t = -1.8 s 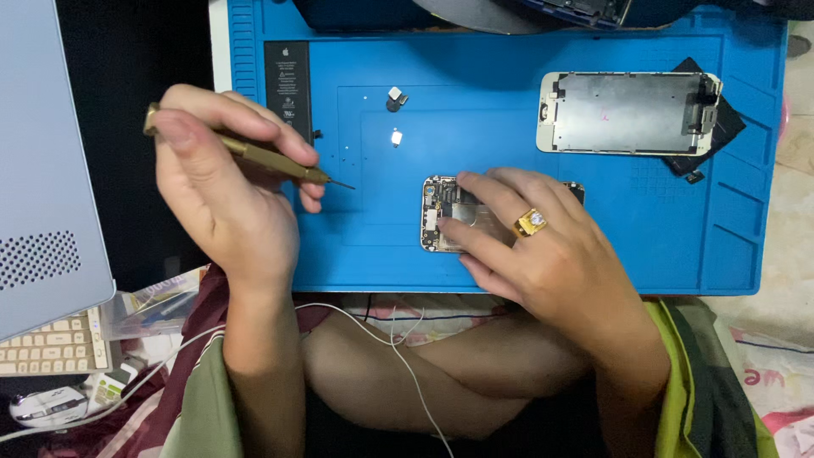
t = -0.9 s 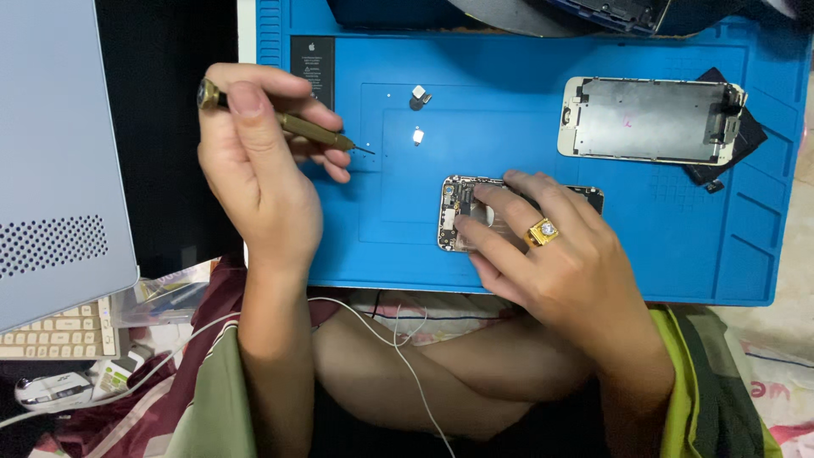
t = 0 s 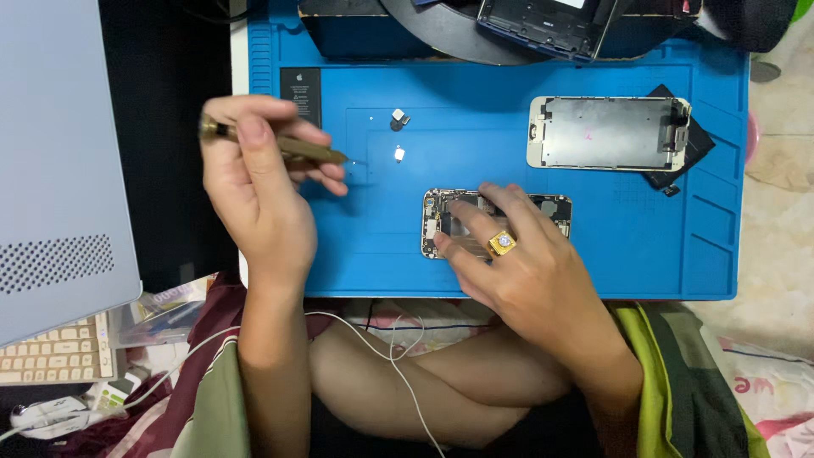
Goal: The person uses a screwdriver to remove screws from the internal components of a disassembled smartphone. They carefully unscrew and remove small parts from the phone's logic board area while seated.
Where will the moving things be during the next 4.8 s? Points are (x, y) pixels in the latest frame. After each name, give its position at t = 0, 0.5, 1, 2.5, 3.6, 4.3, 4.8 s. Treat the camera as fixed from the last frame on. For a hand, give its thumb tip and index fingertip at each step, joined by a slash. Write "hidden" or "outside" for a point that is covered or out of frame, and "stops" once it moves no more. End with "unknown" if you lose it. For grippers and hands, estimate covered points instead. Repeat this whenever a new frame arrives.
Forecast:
gold precision screwdriver: (282, 144) (276, 122) (307, 120) (408, 172) (412, 165) (461, 168) hidden
left hand: (248, 124)/(279, 117) (303, 114)/(285, 98) (332, 120)/(318, 102) (424, 172)/(409, 156) (439, 168)/(425, 134) (476, 184)/(452, 138) (497, 189)/(503, 162)
right hand: (451, 250)/(447, 242) (451, 251)/(443, 230) (437, 263)/(425, 243) (473, 194)/(484, 203) (509, 193)/(490, 181) (495, 191)/(492, 177) (501, 198)/(497, 178)

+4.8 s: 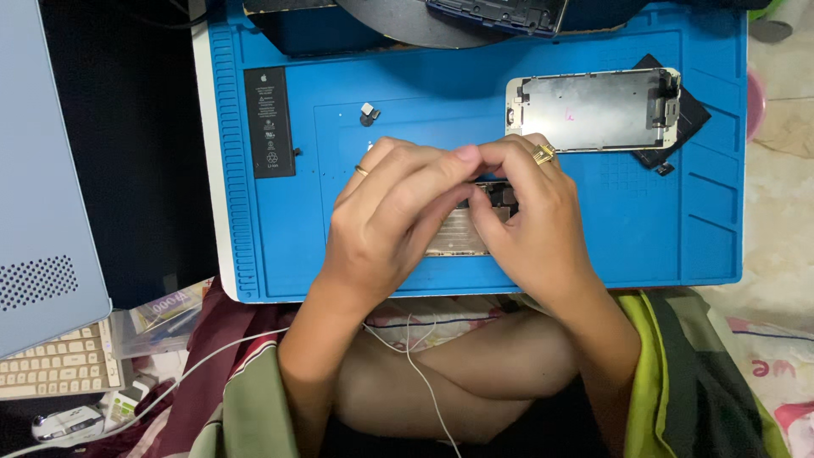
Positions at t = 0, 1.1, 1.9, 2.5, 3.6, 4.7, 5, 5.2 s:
right hand: (480, 189)/(474, 168) (479, 186)/(477, 172) (481, 186)/(480, 176) (480, 186)/(479, 179) (526, 197)/(498, 195) (520, 218)/(497, 200) (514, 226)/(493, 197) (521, 213)/(493, 194)

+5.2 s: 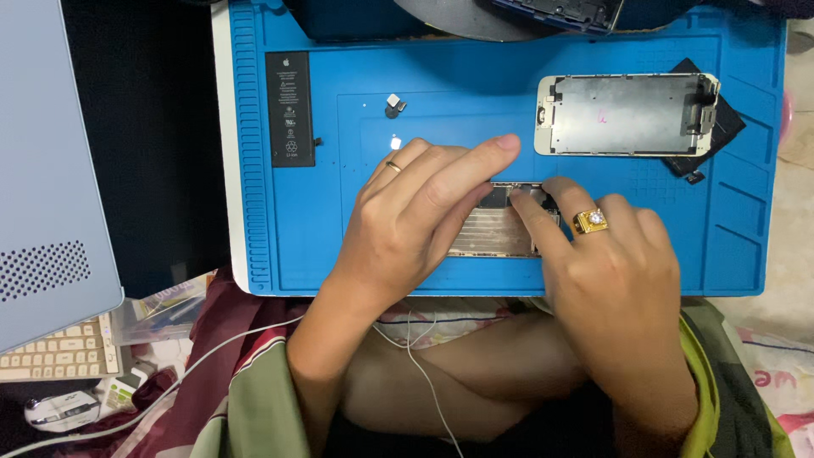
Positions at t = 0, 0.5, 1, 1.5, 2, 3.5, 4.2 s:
gold precision screwdriver: hidden hidden hidden (368, 134) (290, 94) (353, 128) (385, 141)
small camera module: (394, 104) (394, 104) (394, 104) (394, 104) (394, 104) (411, 184) (419, 190)
left hand: (486, 176)/(504, 145) (486, 175)/(503, 143) (492, 182)/(512, 152) (386, 153)/(323, 98) (308, 120)/(292, 56) (402, 176)/(392, 169) (416, 186)/(407, 184)
right hand: (546, 214)/(517, 193) (547, 215)/(519, 196) (537, 230)/(520, 195) (552, 223)/(522, 193) (538, 230)/(521, 191) (485, 248)/(484, 187) (438, 250)/(449, 203)

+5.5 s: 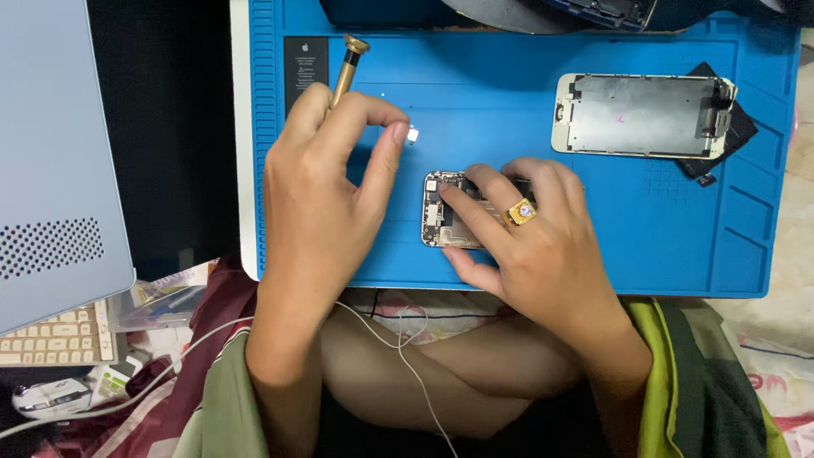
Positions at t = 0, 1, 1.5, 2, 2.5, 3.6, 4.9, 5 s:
gold precision screwdriver: (338, 92) (394, 145) (401, 147) (400, 149) (400, 148) (400, 149) (368, 122) (370, 137)
left hand: (396, 122)/(394, 130) (431, 191)/(426, 177) (434, 189)/(420, 182) (431, 188)/(419, 183) (431, 186)/(421, 184) (433, 188)/(424, 183) (409, 151)/(395, 149) (407, 170)/(396, 168)

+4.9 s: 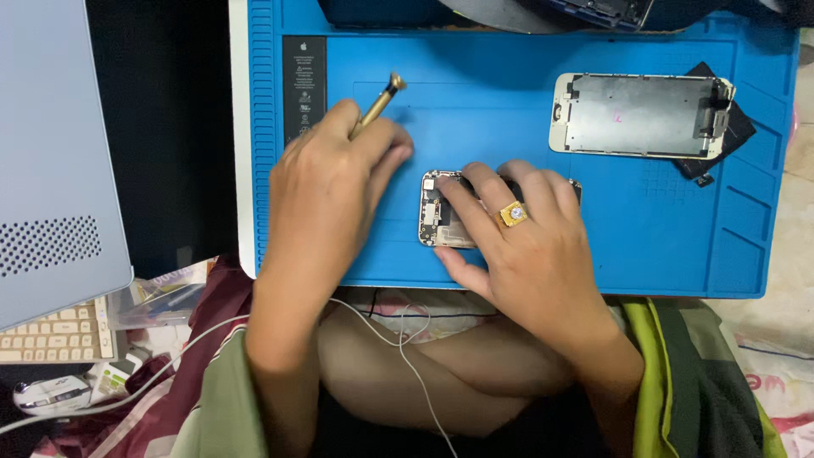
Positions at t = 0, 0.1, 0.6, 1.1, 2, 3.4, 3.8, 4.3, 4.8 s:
gold precision screwdriver: (366, 120) (368, 135) (375, 136) (384, 133) (392, 137) (296, 100) (313, 105) (346, 121) (405, 150)
small silver metal bracket: hidden hidden (413, 175) (412, 173) (438, 182) hidden hidden (430, 184) hidden
left hand: (407, 149)/(393, 147) (405, 168)/(394, 166) (416, 185)/(403, 162) (414, 174)/(398, 165) (439, 180)/(430, 182) (311, 95)/(239, 14) (337, 108)/(273, 34) (375, 111)/(301, 44) (437, 149)/(376, 74)
right hand: (437, 236)/(445, 179) (437, 234)/(436, 185) (437, 239)/(440, 183) (436, 237)/(446, 183) (438, 238)/(449, 185) (437, 238)/(429, 184) (439, 241)/(431, 180) (442, 207)/(455, 185) (461, 196)/(475, 204)

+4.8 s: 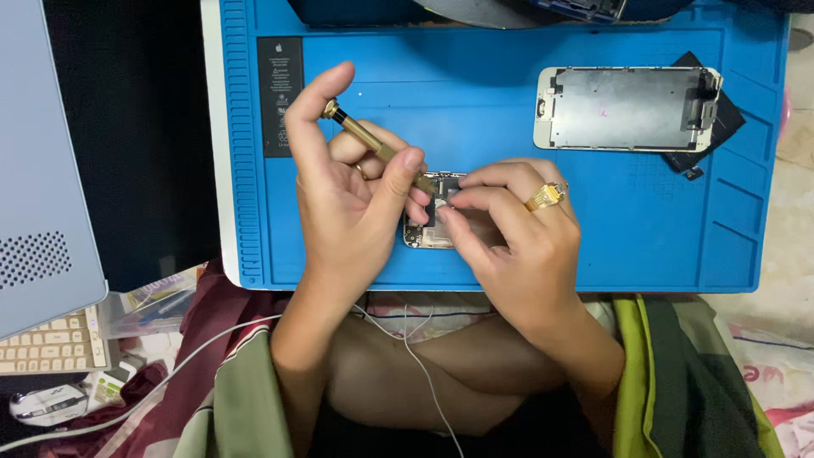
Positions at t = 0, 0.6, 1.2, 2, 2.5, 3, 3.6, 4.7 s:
gold precision screwdriver: (383, 151) (388, 155) (388, 155) (366, 151) (375, 153) hidden hidden (263, 95)
left hand: (416, 150)/(349, 74) (422, 156)/(351, 75) (425, 157)/(354, 77) (408, 159)/(354, 104) (412, 159)/(368, 106) (401, 156)/(422, 130) (413, 155)/(426, 129) (280, 96)/(204, 27)
right hand: (445, 197)/(458, 204) (446, 195)/(460, 206) (441, 198)/(457, 198) (409, 232)/(412, 190) (410, 230)/(413, 188) (410, 231)/(413, 188) (411, 227)/(416, 191) (415, 229)/(420, 196)

